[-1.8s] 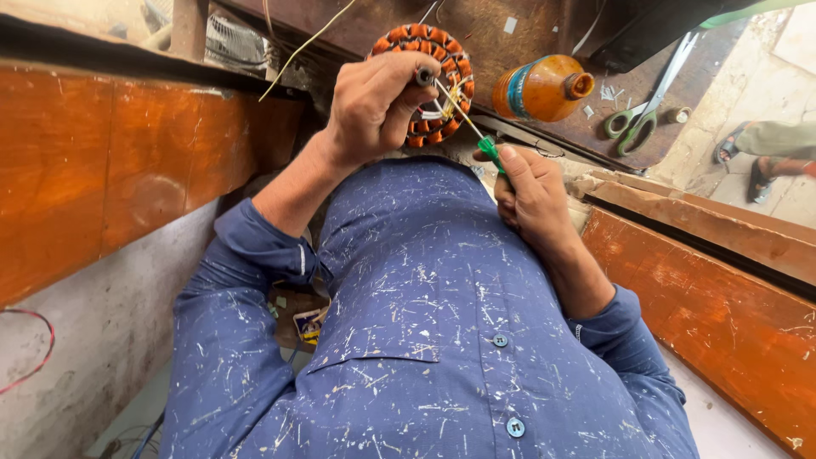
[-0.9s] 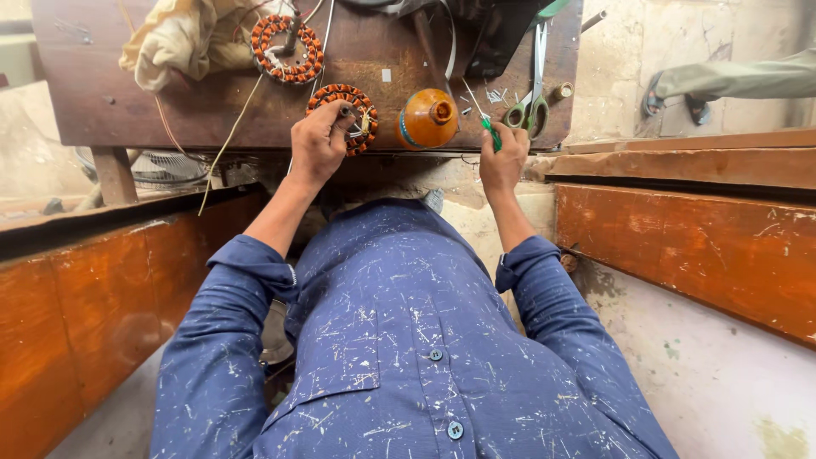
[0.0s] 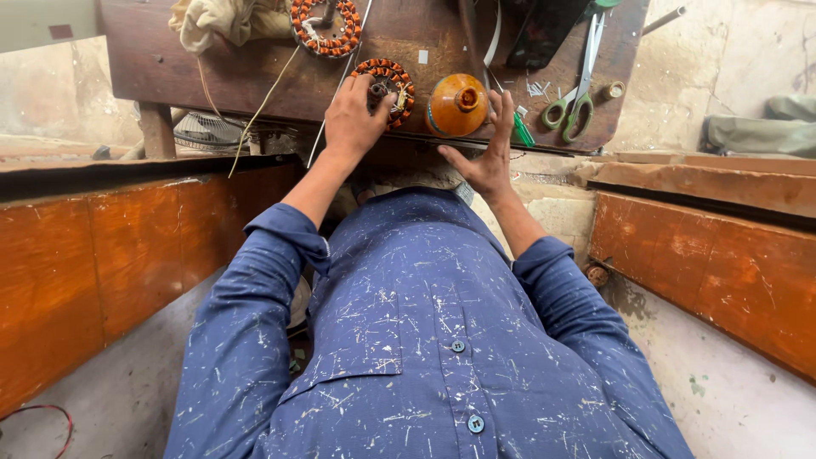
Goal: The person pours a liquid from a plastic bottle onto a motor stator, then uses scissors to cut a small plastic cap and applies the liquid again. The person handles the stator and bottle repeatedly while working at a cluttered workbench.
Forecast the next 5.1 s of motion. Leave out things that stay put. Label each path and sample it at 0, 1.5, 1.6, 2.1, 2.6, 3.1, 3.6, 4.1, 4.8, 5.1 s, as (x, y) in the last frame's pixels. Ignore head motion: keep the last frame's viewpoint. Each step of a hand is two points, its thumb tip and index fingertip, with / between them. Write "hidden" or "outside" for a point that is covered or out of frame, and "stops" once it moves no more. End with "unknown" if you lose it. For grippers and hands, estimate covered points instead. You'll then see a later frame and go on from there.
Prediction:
orange plastic bottle with blue label: (456, 105) (458, 144) (457, 144) (461, 146) (448, 139) (447, 141) (449, 138) (453, 133) stops
green-handled scissors: (581, 89) (581, 89) (581, 89) (581, 89) (581, 89) (553, 103) (585, 116) (645, 187) (564, 154) (545, 138)
left hand: (391, 95)/(373, 82) (399, 92)/(375, 104) (399, 91)/(376, 107) (397, 100)/(364, 98) (461, 173)/(430, 107) (460, 169)/(432, 113) (461, 166)/(436, 110) (468, 162)/(444, 105) (473, 166)/(445, 111) (474, 168)/(447, 113)
right hand: (441, 150)/(511, 94) (446, 163)/(489, 128) (446, 161)/(488, 126) (448, 166)/(492, 125) (483, 158)/(505, 121) (553, 110)/(570, 103) (583, 133)/(583, 108) (599, 179)/(624, 131) (545, 168)/(548, 159) (521, 157)/(527, 145)

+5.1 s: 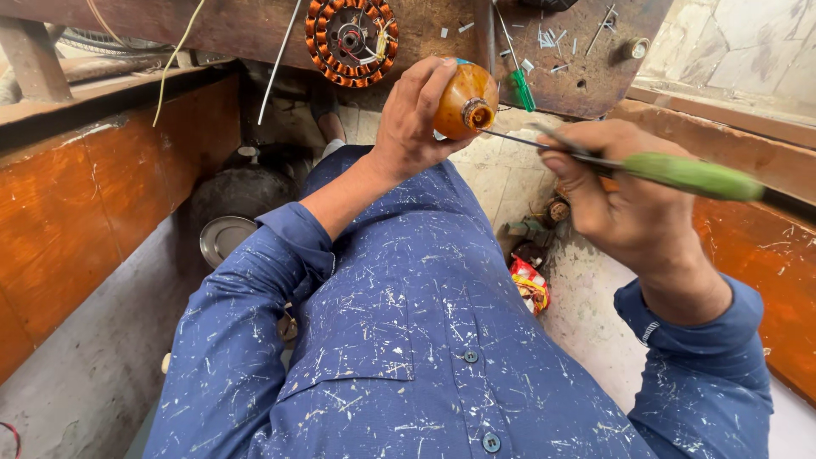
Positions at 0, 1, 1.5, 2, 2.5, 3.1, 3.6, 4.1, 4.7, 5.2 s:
orange plastic bottle with blue label: (464, 101) (470, 104) (463, 100) (480, 99) (479, 107) (472, 102) (471, 102) (469, 96) (432, 65) (432, 65)
green-handled scissors: (606, 164) (495, 158) (762, 151) (688, 157) (609, 168) (575, 126) (591, 126) (659, 223) (370, 165) (372, 146)
left hand: (474, 131)/(452, 66) (481, 144)/(452, 68) (466, 129)/(447, 66) (474, 137)/(451, 66) (479, 135)/(465, 70) (479, 133)/(462, 61) (480, 126)/(456, 59) (470, 143)/(433, 58) (294, 127)/(287, 116) (293, 126)/(289, 116)
right hand: (549, 153)/(561, 140) (478, 179)/(481, 144) (756, 134)/(744, 127) (675, 141)/(674, 126) (563, 147)/(573, 138) (543, 106)/(561, 70) (545, 122)/(556, 94) (649, 188)/(649, 166) (384, 163)/(369, 144) (383, 145)/(362, 122)

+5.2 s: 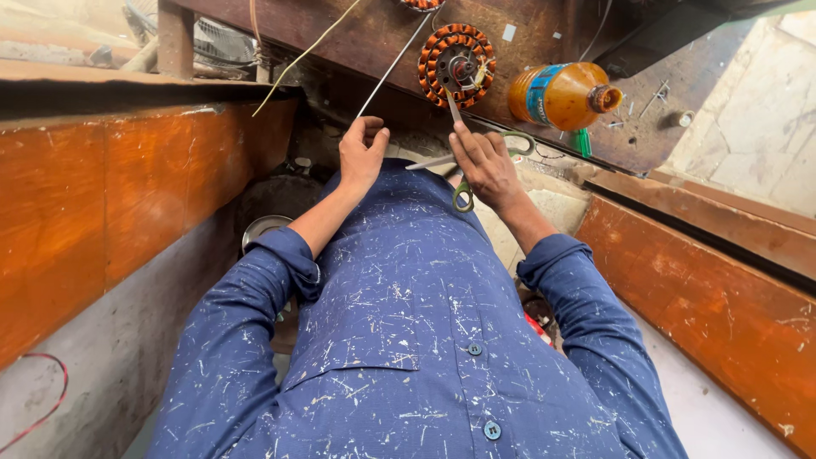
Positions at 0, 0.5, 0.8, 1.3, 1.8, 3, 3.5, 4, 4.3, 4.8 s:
copper-wound motor stator: (456, 66) (456, 66) (454, 65) (451, 57) (449, 48) stops
green-handled scissors: (467, 153) (496, 157) (477, 154) (465, 144) (465, 148) (643, 176) (631, 132) (640, 106) (636, 96) (609, 91)
left hand: (385, 130)/(381, 122) (424, 83)/(419, 75) (427, 75)/(427, 76) (424, 71)/(425, 71) (422, 66)/(423, 67) (420, 91)/(408, 77) (351, 135)/(337, 121) (333, 159)/(319, 152) (321, 154)/(306, 148) (315, 155)/(301, 151)
right hand: (464, 158)/(454, 135) (484, 154)/(488, 139) (471, 153)/(477, 142) (461, 141)/(468, 136) (460, 146)/(467, 141) (624, 167)/(638, 163) (601, 117)/(606, 119) (605, 100)/(620, 107) (603, 96)/(626, 90) (557, 74)/(601, 48)

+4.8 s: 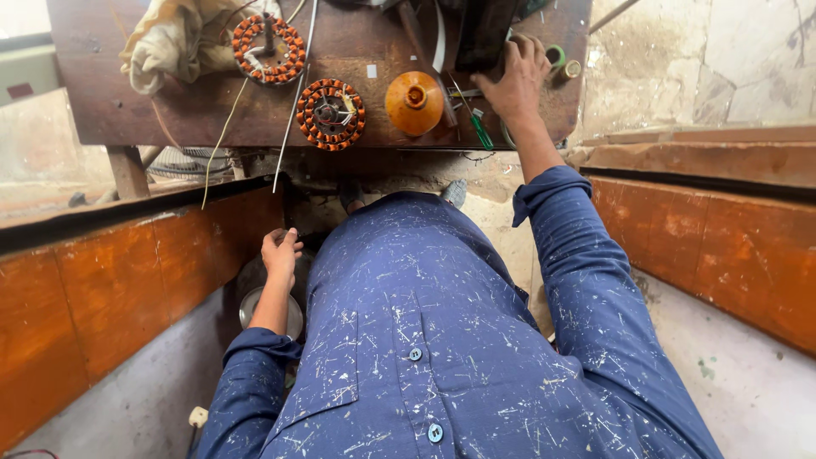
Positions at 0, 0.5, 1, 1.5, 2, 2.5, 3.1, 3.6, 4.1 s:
left hand: (293, 227)/(283, 226) (296, 235)/(288, 236) (299, 232)/(290, 233) (298, 233)/(291, 234) (299, 233)/(293, 235) (301, 233)/(296, 235) (304, 230)/(300, 233) (304, 230)/(302, 232) (311, 218)/(309, 217)
right hand: (475, 77)/(506, 38) (480, 35)/(499, 31) (462, 67)/(495, 39) (466, 67)/(494, 44) (466, 64)/(498, 39) (516, 2)/(528, 52) (500, 14)/(510, 31) (478, 32)/(497, 19) (500, 85)/(525, 39)

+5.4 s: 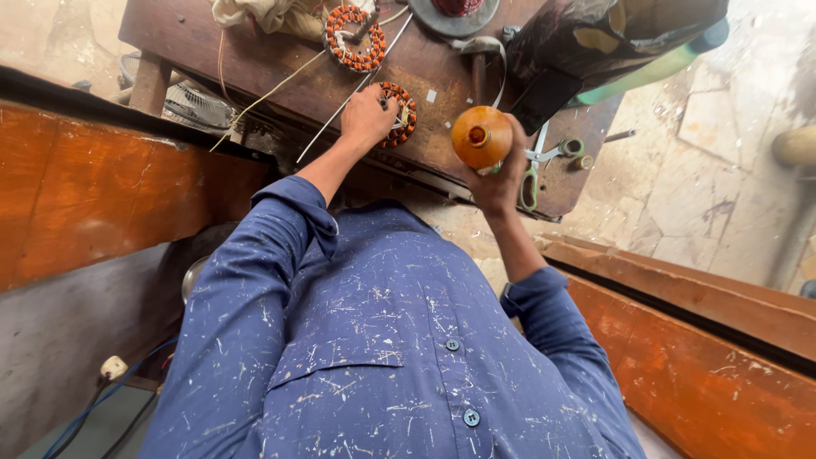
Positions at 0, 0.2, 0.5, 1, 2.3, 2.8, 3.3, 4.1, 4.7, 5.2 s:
copper-wound motor stator: (388, 115) (394, 127) (420, 146) (457, 139) (467, 133) (466, 131) (464, 130) (465, 125) stops
orange plastic bottle with blue label: (482, 138) (526, 146) (589, 152) (642, 132) (635, 102) (626, 99) (628, 94) stops
left hand: (393, 98)/(380, 101) (398, 106)/(386, 112) (427, 125)/(412, 130) (474, 118)/(454, 120) (483, 105)/(461, 113) (483, 102)/(463, 113) (485, 100)/(463, 107) (481, 96)/(464, 107) stops
right hand: (458, 157)/(509, 120) (499, 156)/(553, 126) (569, 156)/(604, 131) (638, 152)/(641, 118) (644, 126)/(633, 90) (636, 118)/(624, 86) (640, 111)/(626, 80) stops

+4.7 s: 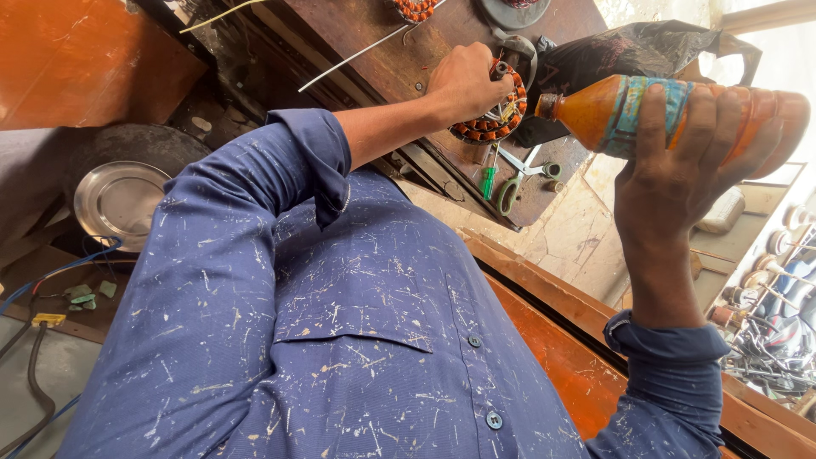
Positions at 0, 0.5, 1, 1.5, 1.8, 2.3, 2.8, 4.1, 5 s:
orange plastic bottle with blue label: (669, 121) (670, 123) (669, 125) (670, 128) (670, 130) (672, 129) (676, 127) (669, 133) (659, 139)
right hand: (654, 143)/(657, 112) (653, 145)/(657, 112) (654, 146)/(656, 117) (656, 151)/(657, 122) (650, 152)/(656, 120) (651, 150)/(658, 120) (658, 152)/(660, 119) (654, 156)/(654, 129) (644, 158)/(647, 133)

